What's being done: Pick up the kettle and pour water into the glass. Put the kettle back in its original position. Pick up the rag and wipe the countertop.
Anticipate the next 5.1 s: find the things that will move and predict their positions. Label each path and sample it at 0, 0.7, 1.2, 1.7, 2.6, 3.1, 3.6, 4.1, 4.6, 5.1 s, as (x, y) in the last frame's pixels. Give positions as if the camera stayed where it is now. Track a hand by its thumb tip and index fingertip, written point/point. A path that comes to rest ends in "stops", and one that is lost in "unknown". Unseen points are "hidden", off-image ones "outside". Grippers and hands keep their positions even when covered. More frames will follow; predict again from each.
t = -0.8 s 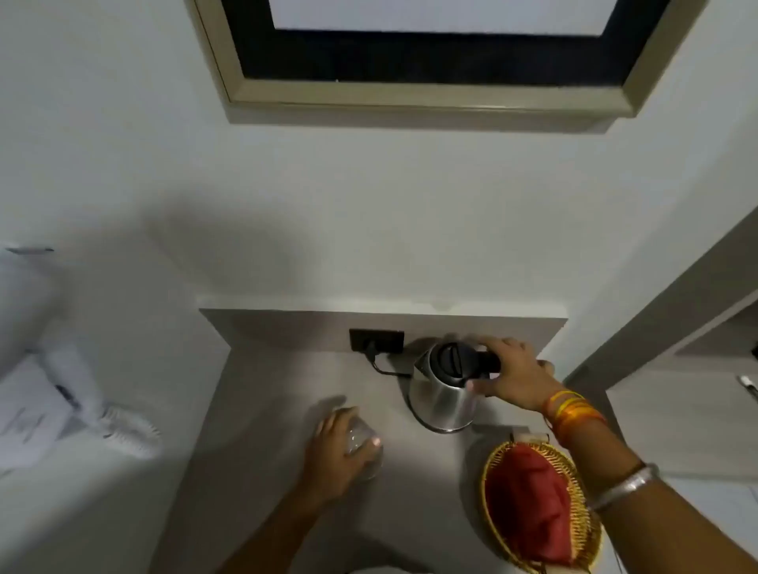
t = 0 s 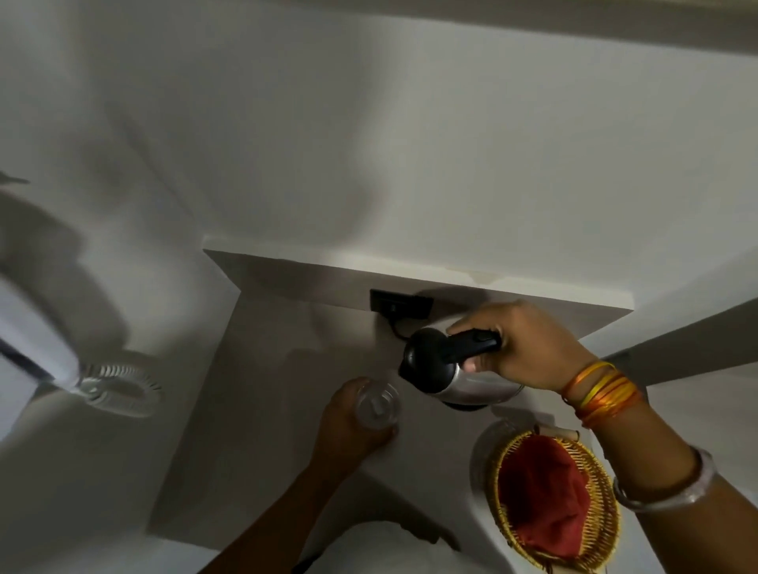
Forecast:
steel electric kettle with black lid and handle: (459, 367) (474, 388) (489, 397) (504, 398) (472, 382) (473, 358) (479, 362) stops
clear drinking glass: (375, 406) (387, 399) (389, 404) (389, 408) (385, 405) (383, 409) (382, 414) (356, 422) (316, 421) (338, 382)
red cloth rag: (544, 496) (544, 496) (544, 496) (544, 496) (544, 496) (544, 496) (544, 496) (446, 435) (372, 490) (342, 475)
left hand: (398, 433)/(377, 389) (410, 427)/(379, 377) (405, 436)/(382, 383) (406, 437)/(389, 394) (408, 431)/(379, 385) (403, 440)/(380, 388) (405, 444)/(382, 392) (379, 453)/(363, 408) (344, 446)/(335, 402) (362, 416)/(350, 359)
right hand: (468, 370)/(450, 338) (423, 379)/(416, 351) (420, 379)/(413, 345) (426, 376)/(421, 337) (492, 371)/(473, 344) (522, 366)/(518, 339) (534, 437)/(573, 420) (442, 441)/(451, 412) (381, 536)/(371, 496) (347, 504)/(337, 474)

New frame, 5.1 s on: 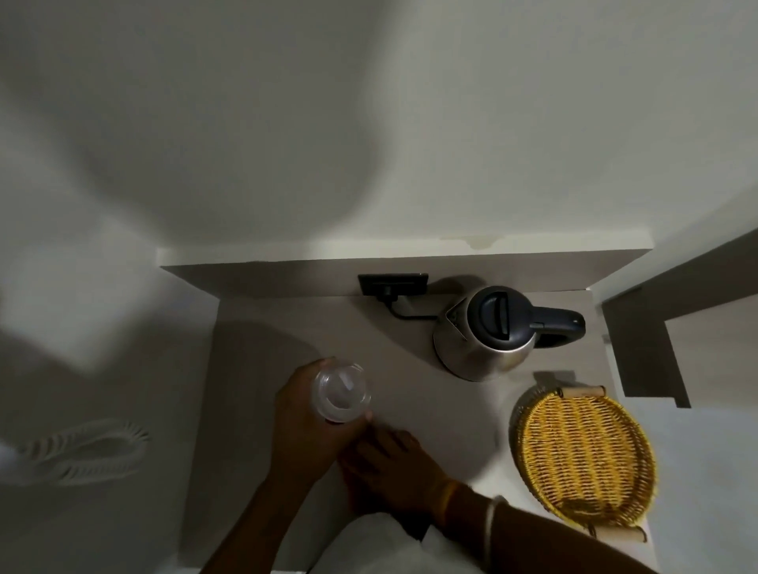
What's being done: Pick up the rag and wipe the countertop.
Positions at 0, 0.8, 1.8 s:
clear drinking glass: (340, 393) (334, 382) (380, 419)
red cloth rag: (365, 476) (356, 474) (551, 455)
left hand: (374, 422)/(349, 368) (367, 405)/(328, 359) (408, 442)/(382, 399)
right hand: (375, 503)/(360, 474) (381, 510)/(357, 487) (540, 440)/(545, 407)

